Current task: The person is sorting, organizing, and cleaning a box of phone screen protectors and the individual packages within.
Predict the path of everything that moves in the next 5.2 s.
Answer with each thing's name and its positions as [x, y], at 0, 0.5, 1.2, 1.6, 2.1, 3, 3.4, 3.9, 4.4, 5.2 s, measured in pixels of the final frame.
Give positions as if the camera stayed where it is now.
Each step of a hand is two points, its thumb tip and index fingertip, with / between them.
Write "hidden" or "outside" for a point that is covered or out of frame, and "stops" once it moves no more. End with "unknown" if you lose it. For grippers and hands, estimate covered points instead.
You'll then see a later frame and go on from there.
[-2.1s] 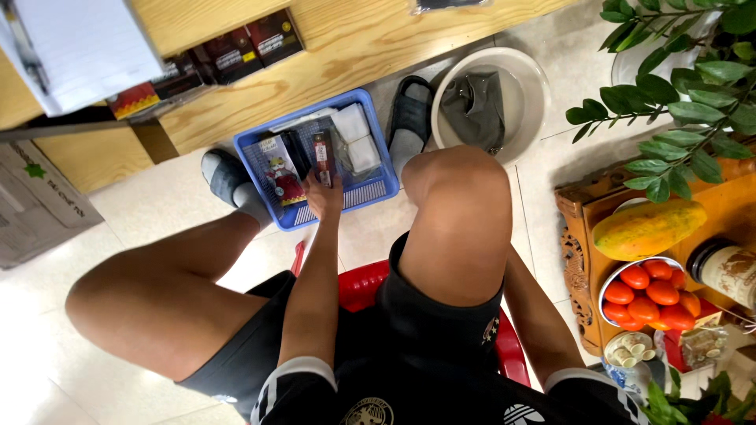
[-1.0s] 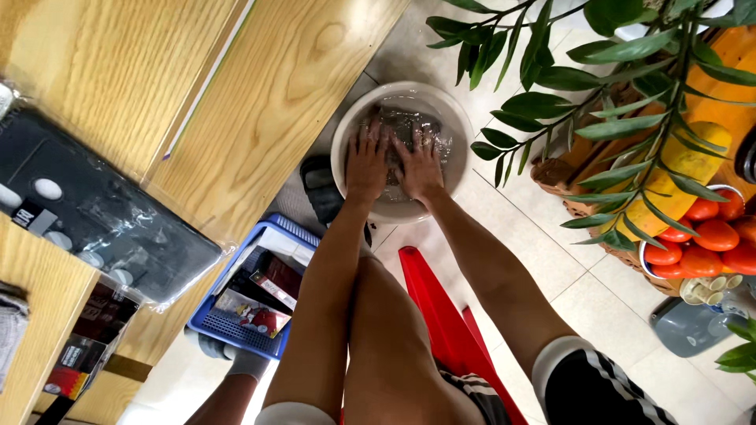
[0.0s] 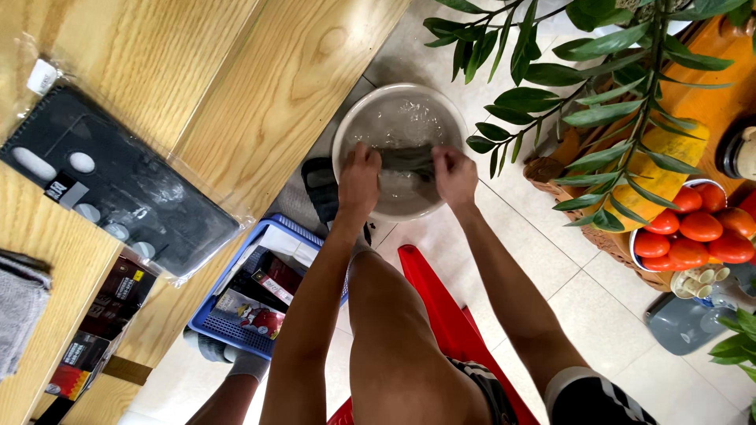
grey cleaning cloth: [408, 159] [412, 150] [395, 130] [397, 137] [396, 152] [402, 165] [390, 141] [394, 138] [401, 161] [404, 153]
left hand: [374, 168]/[374, 165] [372, 161]/[376, 142] [392, 164]/[386, 124] [406, 157]/[387, 128] [385, 132]/[395, 140] [390, 138]/[396, 147] [375, 146]/[363, 139] [391, 165]/[384, 129] [421, 164]/[416, 141] [429, 164]/[404, 131]
right hand: [430, 155]/[430, 163] [466, 148]/[456, 155] [392, 148]/[393, 120] [406, 151]/[419, 129] [386, 170]/[390, 180] [405, 134]/[403, 151] [429, 142]/[433, 143] [417, 162]/[407, 148] [415, 179]/[408, 169] [397, 178]/[422, 138]

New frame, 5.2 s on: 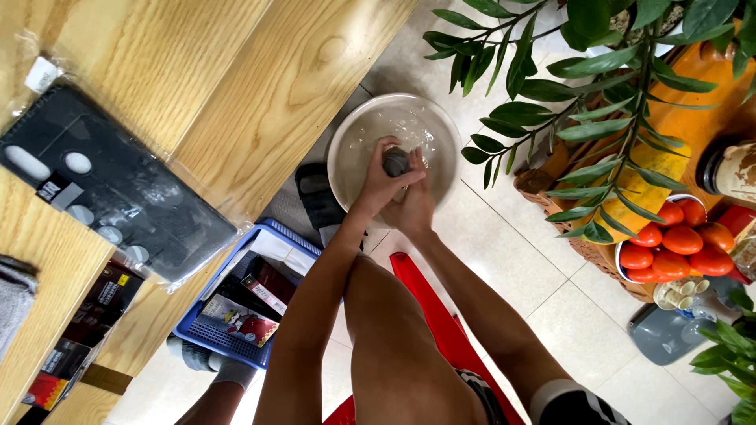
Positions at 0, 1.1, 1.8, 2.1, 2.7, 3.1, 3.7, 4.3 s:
grey cleaning cloth: [396, 163] [400, 181] [395, 175] [391, 175] [387, 185] [398, 191] [396, 177] [415, 179]
left hand: [419, 174]/[395, 141] [406, 160]/[413, 146] [390, 132]/[408, 145] [364, 136]/[384, 146] [368, 135]/[385, 148] [407, 133]/[412, 156] [376, 132]/[384, 140] [405, 176]/[411, 172]
right hand: [388, 187]/[413, 149] [398, 183]/[393, 170] [386, 198]/[385, 190] [392, 190]/[395, 180] [385, 204]/[397, 184] [389, 201]/[391, 202] [390, 197]/[394, 199] [407, 190]/[411, 198]

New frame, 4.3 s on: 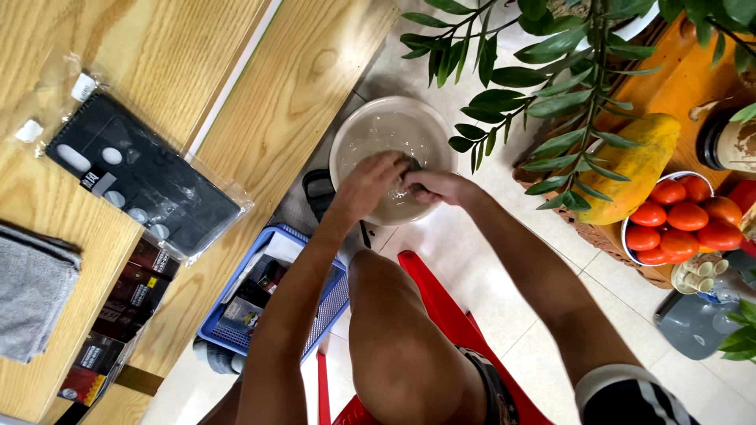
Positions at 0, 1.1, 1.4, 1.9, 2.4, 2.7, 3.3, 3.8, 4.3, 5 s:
grey cleaning cloth: [408, 172] [411, 174] [412, 176] [405, 176] [385, 169] [406, 149] [403, 173] [408, 213] outside outside
left hand: [395, 168]/[401, 164] [400, 165]/[399, 166] [398, 175]/[400, 175] [402, 187]/[400, 169] [385, 189]/[393, 178] [398, 189]/[408, 182] [332, 245]/[327, 228] [268, 404]/[252, 390] outside outside
right hand: [403, 185]/[408, 192] [415, 179]/[424, 180] [415, 177]/[427, 175] [411, 187]/[413, 158] [385, 181]/[390, 157] [408, 163]/[411, 146] [400, 177]/[415, 175] [407, 207]/[412, 201] outside outside

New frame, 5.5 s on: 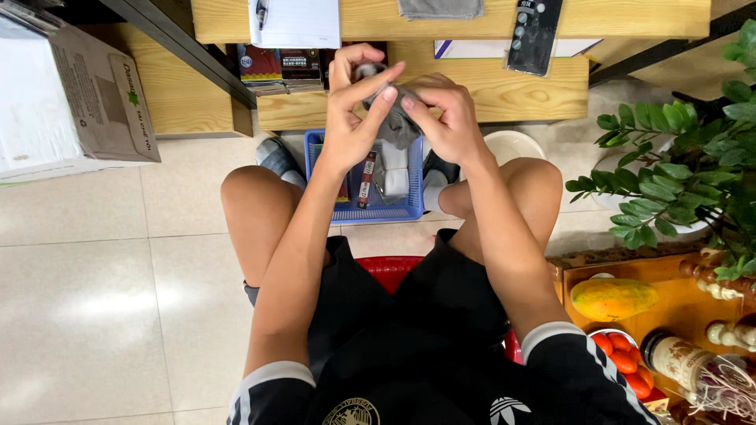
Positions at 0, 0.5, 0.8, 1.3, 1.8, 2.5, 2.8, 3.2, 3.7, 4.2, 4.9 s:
grey cleaning cloth: [392, 114] [413, 99] [397, 100] [394, 75] [405, 65] [385, 78] [386, 62] [391, 64] [407, 53] [413, 65] [400, 85]
left hand: [392, 86]/[404, 64] [391, 103]/[394, 74] [384, 93]/[378, 103] [349, 105]/[344, 55] [325, 92]/[284, 12] [262, 43]/[270, 41] [296, 57]/[272, 24] [267, 42]/[271, 35] [289, 44]/[283, 31] [289, 50]/[288, 39] [324, 64]/[333, 49]
right hand: [403, 96]/[428, 119] [444, 76]/[436, 98] [443, 62]/[430, 76] [453, 74]/[444, 77] [516, 67]/[489, 46] [464, 67]/[499, 95] [478, 67]/[483, 48] [491, 45]/[495, 54] [523, 43]/[522, 38] [547, 40]/[535, 52] [473, 47]/[481, 45]

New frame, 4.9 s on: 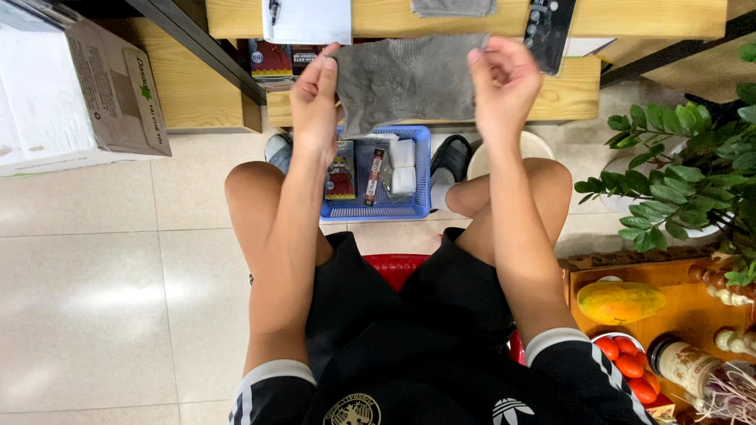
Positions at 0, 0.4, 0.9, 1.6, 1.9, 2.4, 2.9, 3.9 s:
grey cleaning cloth: [408, 83] [403, 67] [406, 61] [387, 81] [390, 88] [403, 88] [523, 43] [524, 43]
red and black screen protector box: [373, 177] [373, 177] [373, 177] [373, 177] [373, 177] [373, 177] [373, 177] [400, 141]
left hand: [332, 61]/[342, 46] [391, 87]/[393, 57] [394, 85]/[395, 51] [353, 61]/[366, 49] [340, 54]/[351, 38] [428, 107]/[423, 76] [387, 123]/[394, 121] [401, 163]/[380, 160]
right hand: [481, 46]/[490, 45] [401, 92]/[400, 81] [407, 95]/[408, 80] [407, 95]/[431, 76] [424, 73]/[448, 44] [447, 94]/[407, 83] [561, 49]/[534, 21] [574, 46]/[541, 13]

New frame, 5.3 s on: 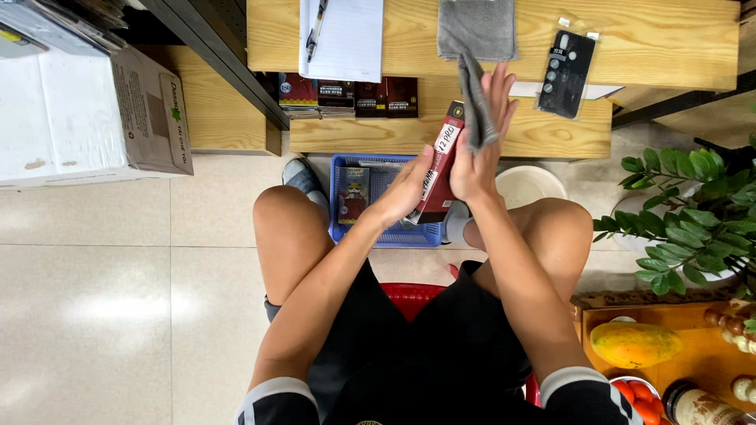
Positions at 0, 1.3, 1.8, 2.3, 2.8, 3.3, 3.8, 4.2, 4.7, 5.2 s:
grey cleaning cloth: [476, 100] [473, 115] [512, 90] [444, 148] [394, 169] [446, 118] [455, 127] [436, 149] [440, 139] [467, 97]
red and black screen protector box: [438, 165] [428, 140] [445, 152] [396, 104] [375, 160] [421, 194] [390, 140] [381, 125] [401, 160] [432, 185]
left hand: [439, 139]/[458, 165] [427, 137]/[401, 88] [436, 154]/[420, 98] [379, 99]/[354, 80] [356, 105]/[357, 93] [430, 141]/[437, 122] [348, 98]/[370, 73] [330, 89]/[341, 67] [396, 115]/[377, 90] [440, 142]/[439, 111]
right hand: [461, 132]/[482, 76] [458, 142]/[457, 110] [560, 107]/[527, 78] [401, 162]/[424, 132] [395, 193]/[381, 153] [452, 141]/[452, 97] [508, 116]/[451, 97] [408, 160]/[415, 145] [413, 159]/[400, 147] [512, 96]/[474, 80]

